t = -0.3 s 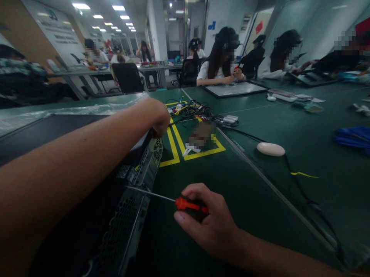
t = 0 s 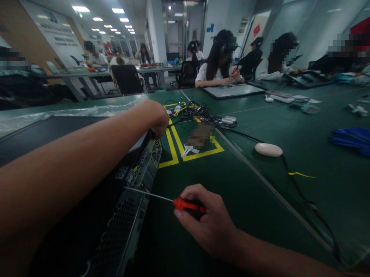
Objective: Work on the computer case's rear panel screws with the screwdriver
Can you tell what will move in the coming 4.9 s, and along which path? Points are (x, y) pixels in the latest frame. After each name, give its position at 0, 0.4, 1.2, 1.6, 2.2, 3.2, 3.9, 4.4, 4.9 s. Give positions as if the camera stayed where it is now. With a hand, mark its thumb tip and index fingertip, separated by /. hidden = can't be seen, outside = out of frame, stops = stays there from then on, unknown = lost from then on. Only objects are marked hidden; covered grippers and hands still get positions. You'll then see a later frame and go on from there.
left hand: (158, 144)/(156, 137) (160, 139)/(163, 131) (156, 141)/(159, 135) (165, 130)/(158, 127) (160, 123)/(157, 128) stops

